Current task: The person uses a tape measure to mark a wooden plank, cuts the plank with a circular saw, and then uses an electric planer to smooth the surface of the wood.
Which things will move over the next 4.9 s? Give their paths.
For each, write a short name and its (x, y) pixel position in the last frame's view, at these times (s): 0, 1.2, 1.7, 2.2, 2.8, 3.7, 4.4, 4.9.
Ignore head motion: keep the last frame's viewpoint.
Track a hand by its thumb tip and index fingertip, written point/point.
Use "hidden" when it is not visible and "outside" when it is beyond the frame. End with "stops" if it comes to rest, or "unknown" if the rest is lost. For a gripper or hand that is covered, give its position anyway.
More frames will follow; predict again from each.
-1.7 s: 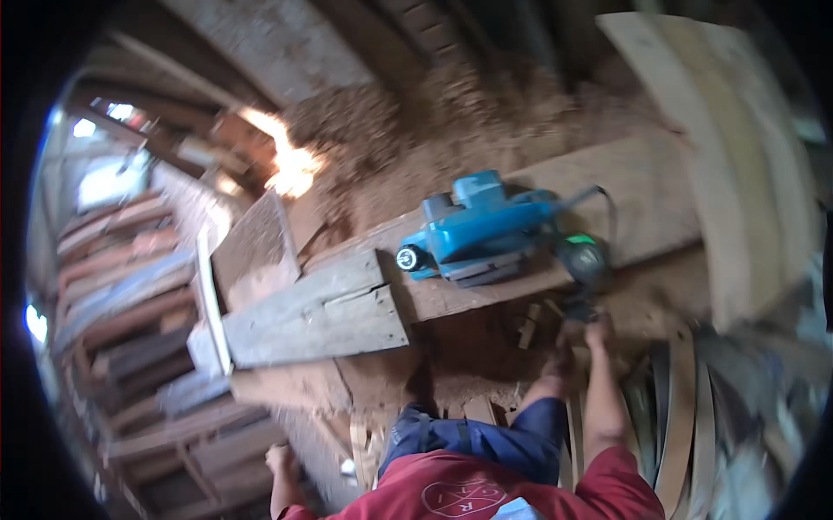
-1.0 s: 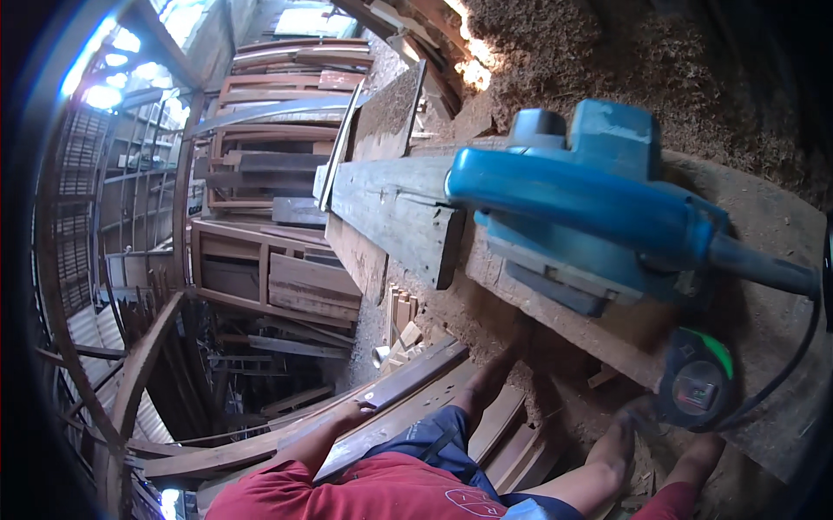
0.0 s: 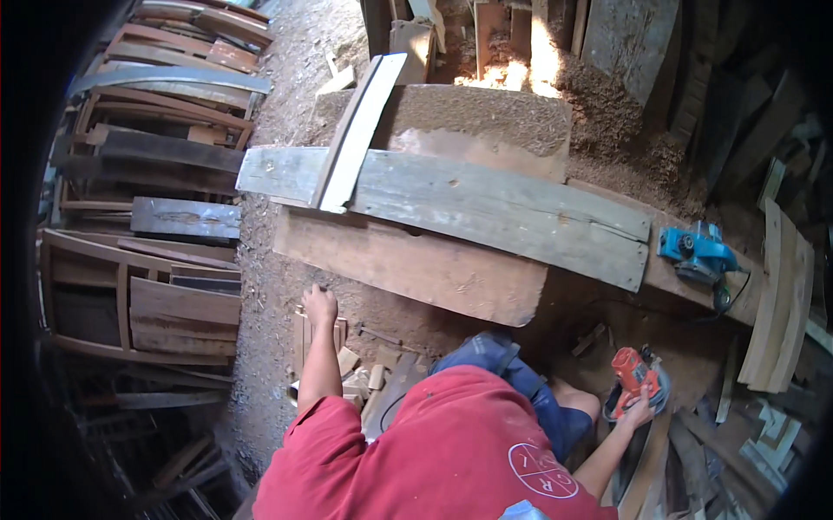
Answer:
red circular saw: (636, 382) (354, 369) (319, 262) (312, 237) (310, 230) (308, 211) (309, 203) (317, 198)
left hand: (328, 292)/(321, 289) (322, 219)/(340, 188) (322, 221)/(340, 189) (322, 218)/(335, 172) (323, 219)/(336, 173) (325, 213)/(337, 174) stops
right hand: (644, 386)/(649, 386) (345, 385)/(359, 387) (305, 273)/(322, 278) (300, 252)/(311, 248) (297, 240)/(306, 246) (298, 223)/(307, 227) (301, 214)/(308, 216) (308, 209)/(316, 211)

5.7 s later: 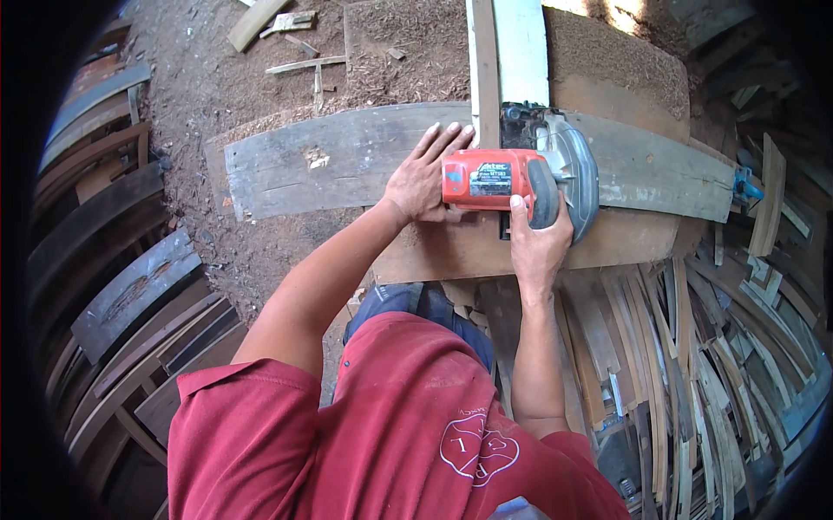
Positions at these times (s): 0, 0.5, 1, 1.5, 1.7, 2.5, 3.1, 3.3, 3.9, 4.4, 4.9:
red circular saw: (522, 175) (522, 162) (524, 151) (524, 143) (523, 139) (528, 128) (603, 262) (654, 332) (671, 284) (647, 229) hidden
left hand: (468, 212)/(473, 142) (472, 215)/(478, 146) (467, 217)/(474, 148) (466, 220)/(471, 150) (465, 221)/(471, 151) (464, 219)/(471, 152) (442, 185)/(453, 134) (435, 175)/(450, 146) (597, 203)/(607, 157) (659, 208)/(667, 157) (661, 210)/(665, 160)
right hand: (518, 199)/(531, 193) (515, 184)/(545, 176) (516, 171)/(548, 164) (517, 163)/(546, 156) (518, 158)/(533, 152) (525, 144)/(539, 134) (601, 278)/(619, 266) (651, 345)/(664, 339) (671, 288)/(676, 285) (644, 220)/(649, 217) (624, 212)/(629, 204)

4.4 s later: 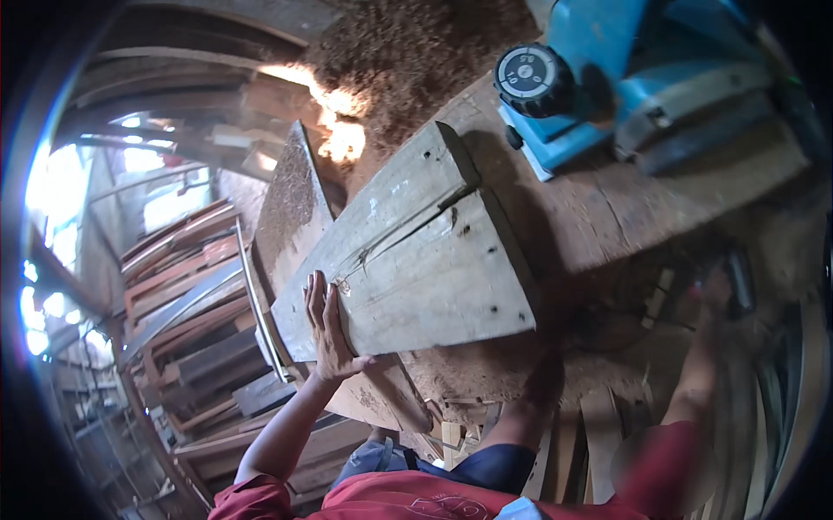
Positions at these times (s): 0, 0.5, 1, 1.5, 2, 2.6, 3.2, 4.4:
white wooden saw guide: (258, 305) (258, 305) (258, 305) (258, 305) (258, 305) (283, 286) (316, 413) (391, 460)
long cracked grey plank section: (384, 266) (389, 280) (382, 282) (277, 299) (114, 226) hidden hidden hidden
left hand: (381, 354)/(330, 282) (392, 355)/(348, 279) (401, 352)/(363, 275) (280, 357)/(237, 342) (153, 269)/(127, 265) (295, 341)/(291, 343) (341, 444)/(351, 452) (431, 462)/(437, 461)
right hand: (713, 268)/(722, 258) (662, 276)/(667, 257) (555, 250)/(592, 234) unknown

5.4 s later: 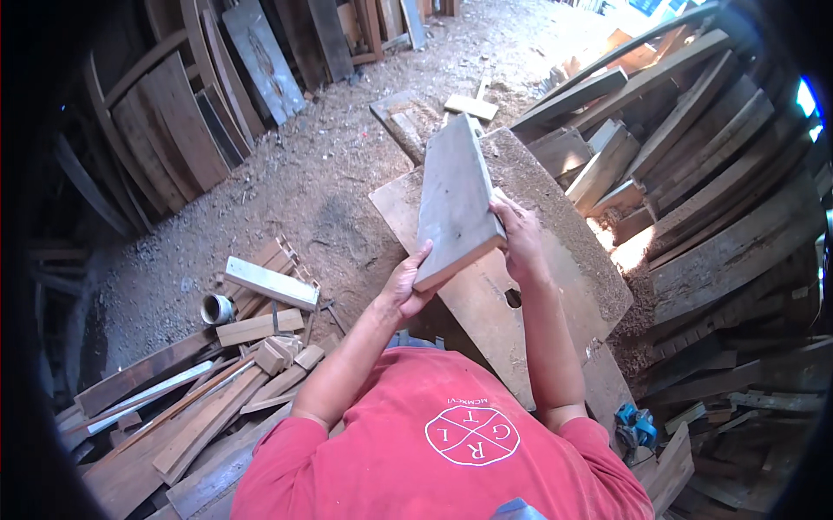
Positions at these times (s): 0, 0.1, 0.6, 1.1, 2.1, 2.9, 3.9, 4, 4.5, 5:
short grey plank section: (457, 201) (455, 203) (454, 183) (451, 108) (444, 157) (436, 151) (480, 109) (484, 93) (485, 45) (487, 28)
left hand: (422, 240)/(440, 246) (418, 239)/(437, 243) (426, 205)/(449, 202) (437, 138)/(481, 146) (415, 180)/(419, 155) (400, 158)/(410, 139) (433, 133)/(440, 115) (449, 123)/(449, 98) (475, 79)/(466, 53) (479, 62)/(465, 37)
right hand: (488, 206)/(480, 203) (504, 204)/(487, 197) (478, 206)/(481, 161) (461, 138)/(464, 109) (479, 162)/(504, 128) (465, 171)/(495, 153) (478, 118)/(519, 103) (452, 110)/(509, 80) (477, 27)/(497, 28) (479, 11)/(497, 11)

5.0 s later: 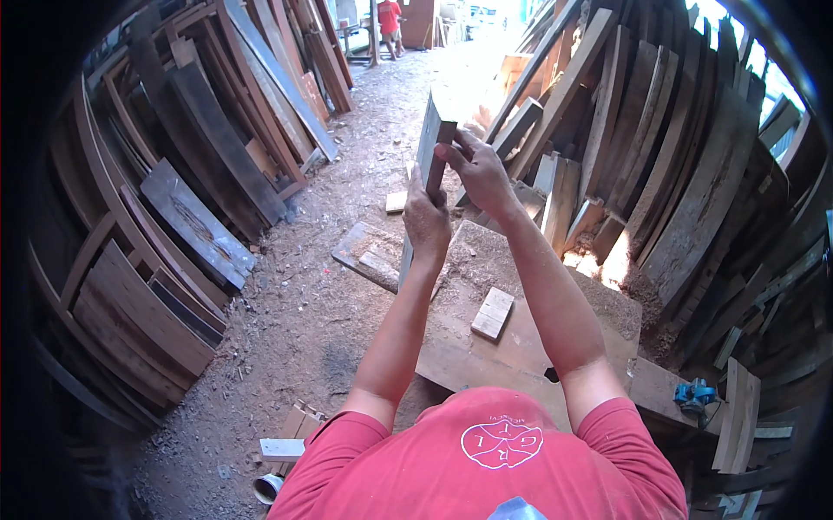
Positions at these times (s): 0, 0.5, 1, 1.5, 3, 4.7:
short grey plank section: (433, 149) (423, 140) (409, 134) (400, 152) (434, 267) (375, 364)
left hand: (441, 192)/(414, 168) (433, 180)/(409, 160) (418, 175)/(406, 162) (407, 183)/(395, 190) (412, 260)/(451, 267) (360, 365)/(365, 359)
right hand: (435, 147)/(441, 129) (421, 132)/(425, 122) (402, 126)/(410, 115) (429, 196)/(430, 182) (471, 323)/(460, 285) (480, 325)/(481, 304)

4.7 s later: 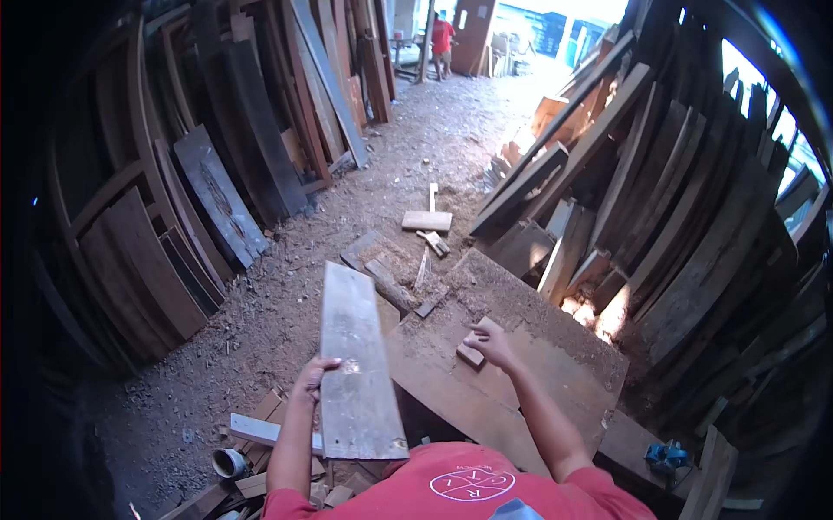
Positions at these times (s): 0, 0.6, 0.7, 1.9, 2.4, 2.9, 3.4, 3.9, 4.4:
short grey plank section: (355, 364) (335, 352) (385, 339) (480, 394) (513, 377) (517, 382) (525, 386) (534, 389) (528, 397)
small pale wooden block: (478, 343) (474, 341) (475, 342) (556, 507) outside (648, 503) (680, 497) (684, 476) (687, 477)
left hand: (341, 361)/(347, 357) (314, 407)/(307, 383) (339, 404)/(340, 374) (420, 385)/(443, 376) (510, 362)/(523, 346) (510, 417)/(535, 380) (540, 401)/(539, 371) (552, 396)/(544, 375) (555, 419)/(553, 391)
right hand: (462, 346)/(468, 328) (464, 361)/(482, 326) (467, 364)/(473, 329) (535, 506)/(551, 518) outside (644, 507)/(645, 513) (677, 502)/(683, 504) (688, 469)/(694, 466) (668, 475)/(673, 463)

